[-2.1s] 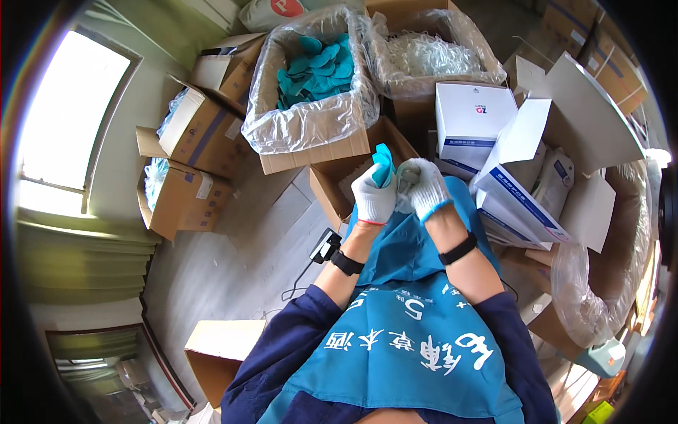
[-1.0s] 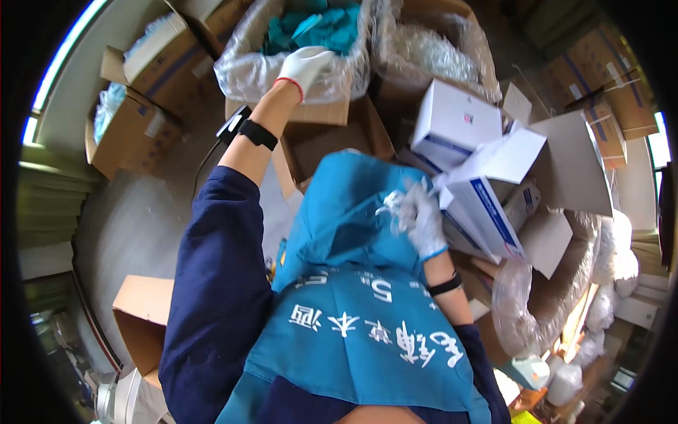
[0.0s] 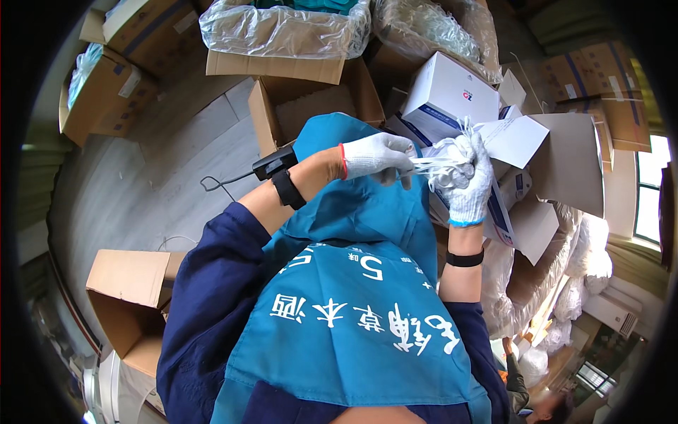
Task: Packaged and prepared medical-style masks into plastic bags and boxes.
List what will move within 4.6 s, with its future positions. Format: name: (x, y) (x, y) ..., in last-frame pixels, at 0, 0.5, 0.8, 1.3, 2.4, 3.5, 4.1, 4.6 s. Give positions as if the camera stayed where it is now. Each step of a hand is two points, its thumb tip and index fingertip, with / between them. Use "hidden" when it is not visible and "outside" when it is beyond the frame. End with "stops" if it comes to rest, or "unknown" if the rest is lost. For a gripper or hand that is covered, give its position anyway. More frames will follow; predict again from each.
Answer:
bundle of white elastic straps: (447, 162) (455, 164) (461, 166) (441, 150) (334, 156) (403, 268) (441, 234) (409, 189)
left hand: (413, 165)/(409, 172) (416, 159)/(418, 154) (437, 151)/(435, 168) (417, 147)/(416, 166) (332, 159)/(324, 162) (364, 259)/(350, 256) (219, 66)/(206, 91) (420, 179)/(409, 186)
right hand: (477, 132)/(474, 156) (490, 140)/(486, 167) (493, 138)/(490, 165) (481, 138)/(474, 139) (396, 158)/(410, 136) (410, 271)/(407, 287) (466, 209)/(452, 218) (421, 181)/(412, 188)

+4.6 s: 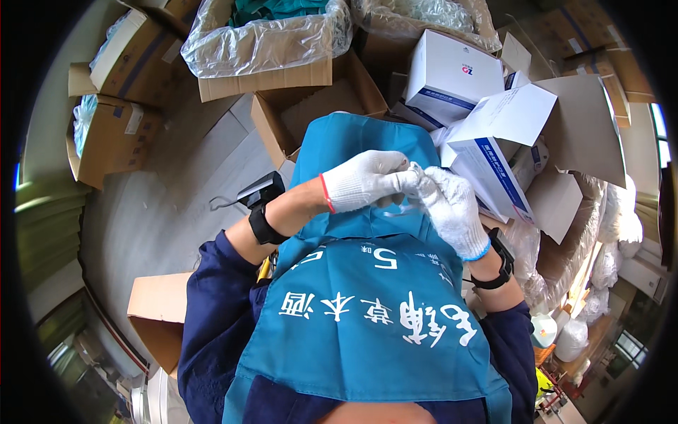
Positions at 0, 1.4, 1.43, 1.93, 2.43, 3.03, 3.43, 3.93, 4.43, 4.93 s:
bundle of white elastic straps: (410, 188) (472, 258) (477, 255) (562, 248) (431, 175) (394, 137) outside hidden hidden hidden
white and blue mask pouch: hidden hidden hidden hidden hidden (516, 144) (516, 144) (516, 144) (509, 146) (549, 196)
single white elastic strap: hidden hidden hidden hidden hidden hidden hidden hidden (389, 135) (428, 26)
left hand: (417, 177)/(411, 183) (386, 247)/(375, 262) (380, 248)/(367, 264) (263, 148)/(265, 162) (306, 101)/(298, 96) (382, 139)/(387, 136) outside (418, 71)/(417, 64) (398, 117)/(402, 112) outside
right hand: (420, 178)/(414, 184) (530, 221)/(531, 206) (537, 220)/(538, 206) (587, 244)/(586, 225) (474, 137)/(470, 165) (434, 175)/(406, 161) (466, 200)/(452, 186) (547, 157)/(545, 148) (528, 126)/(532, 122) (584, 216)/(577, 210)

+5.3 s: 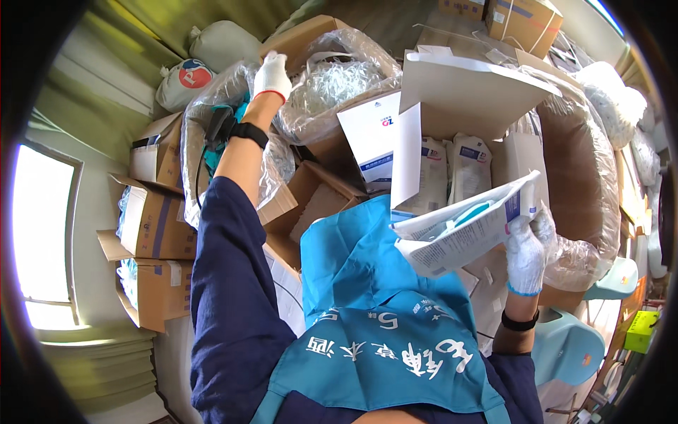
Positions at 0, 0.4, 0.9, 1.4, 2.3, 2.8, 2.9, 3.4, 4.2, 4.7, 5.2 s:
white and blue mask pouch: (466, 226) (368, 261) (343, 276) (354, 292) (363, 295) (360, 293) (361, 294) (346, 293) (343, 287) (299, 257) (333, 253)
teal folded masks: hidden hidden hidden hidden hidden hidden hidden hidden hidden (305, 249) (320, 262)
left hand: (291, 72)/(286, 58) (299, 104)/(307, 104) (340, 258)/(335, 245) (356, 272)/(355, 265) (367, 287)/(364, 283) (357, 285)/(362, 282) (361, 298)/(367, 294) (337, 284)/(337, 282) (342, 286)/(342, 282) (258, 255)/(270, 249) (306, 256)/(303, 243)
right hand: (517, 211)/(518, 198) (414, 245)/(417, 228) (371, 266)/(374, 262) (373, 266)/(370, 259) (371, 281)/(377, 273) (360, 250)/(368, 248) (369, 258)/(377, 253) (348, 255)/(348, 260) (331, 249)/(343, 250) (337, 283)/(325, 253) (352, 263)/(350, 253)

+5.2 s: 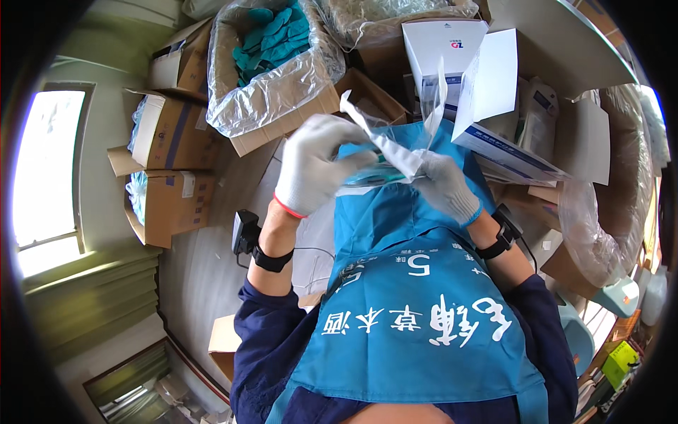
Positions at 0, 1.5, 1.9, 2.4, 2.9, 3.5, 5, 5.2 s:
white and blue mask pouch: (390, 161) (391, 167) (419, 181) (651, 202) hidden hidden hidden hidden
teal folded masks: (373, 170) (353, 221) (372, 202) (354, 115) (389, 143) (351, 119) (348, 140) (325, 158)
bundle of white elastic straps: hidden hidden hidden hidden (376, 177) (353, 169) (385, 163) (352, 149)
left hand: (362, 157)/(362, 141) (369, 207)/(377, 183) (386, 176)/(390, 162) (317, 113)/(323, 108) (365, 130)/(365, 124) (300, 118)/(313, 113) (361, 137)/(359, 132) (336, 156)/(337, 155)
right hand: (405, 179)/(404, 167) (416, 182)/(419, 172) (442, 196)/(444, 186) (643, 219)/(645, 221) (461, 166)/(476, 125) (408, 150)/(408, 112) (376, 128)/(384, 127) (347, 139)/(352, 133)

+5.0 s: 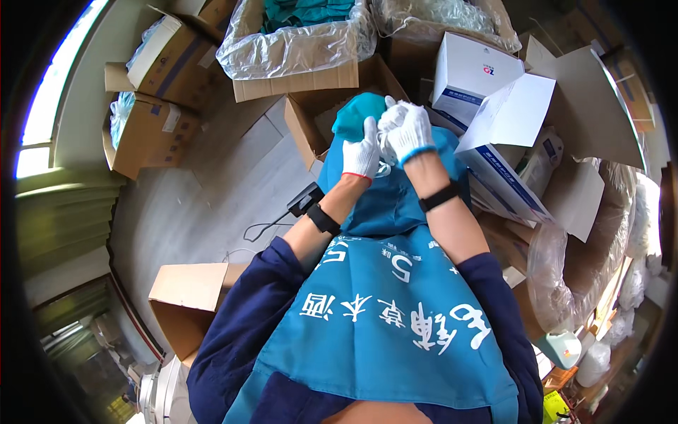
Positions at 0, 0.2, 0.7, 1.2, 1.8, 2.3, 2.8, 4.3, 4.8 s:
teal folded masks: (358, 117) (327, 127) (307, 129) (371, 106) (355, 117) (369, 150) (329, 121) hidden hidden
bundle of white elastic straps: (386, 152) (357, 128) (356, 70) (389, 160) (378, 176) (387, 140) (389, 124) (432, 147) (429, 258)
left hand: (374, 118)/(371, 113) (341, 128)/(340, 128) (285, 134)/(324, 140) (342, 137)/(370, 152) (340, 107)/(341, 111) (375, 159)/(378, 157) (323, 119)/(322, 112) (407, 177)/(404, 182) (390, 274)/(384, 269)
right hand: (389, 116)/(397, 118) (354, 116)/(361, 113) (357, 41)/(349, 51) (398, 111)/(396, 115) (383, 126)/(375, 142) (380, 128)/(385, 130) (393, 110)/(383, 128) (438, 117)/(425, 126) (413, 271)/(431, 277)

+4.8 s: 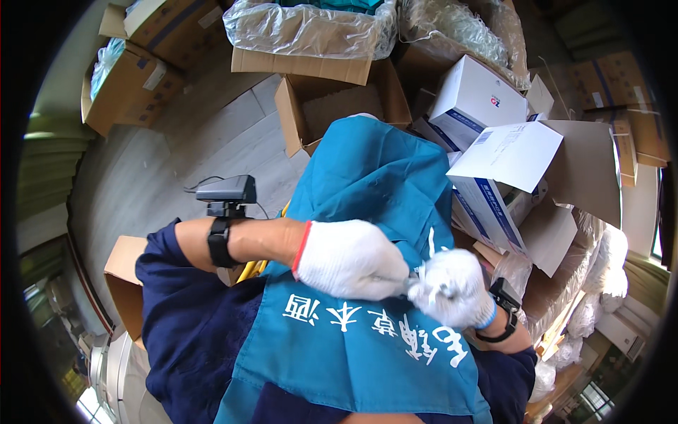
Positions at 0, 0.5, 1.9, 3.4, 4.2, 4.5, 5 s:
bundle of white elastic straps: (426, 279) (499, 248) (417, 219) (412, 177) (511, 12) hidden hidden
left hand: (390, 292)/(382, 285) (307, 109)/(307, 119) (385, 231)/(393, 230) (408, 193)/(417, 176) (490, 17)/outside (461, 112)/(462, 102) (431, 141)/(435, 133)
right hand: (409, 290)/(423, 295) (529, 233)/(510, 231) (417, 229)/(420, 225) (411, 188)/(410, 173) (523, 248)/(518, 241) (539, 186)/(540, 189) (557, 187)/(555, 187)

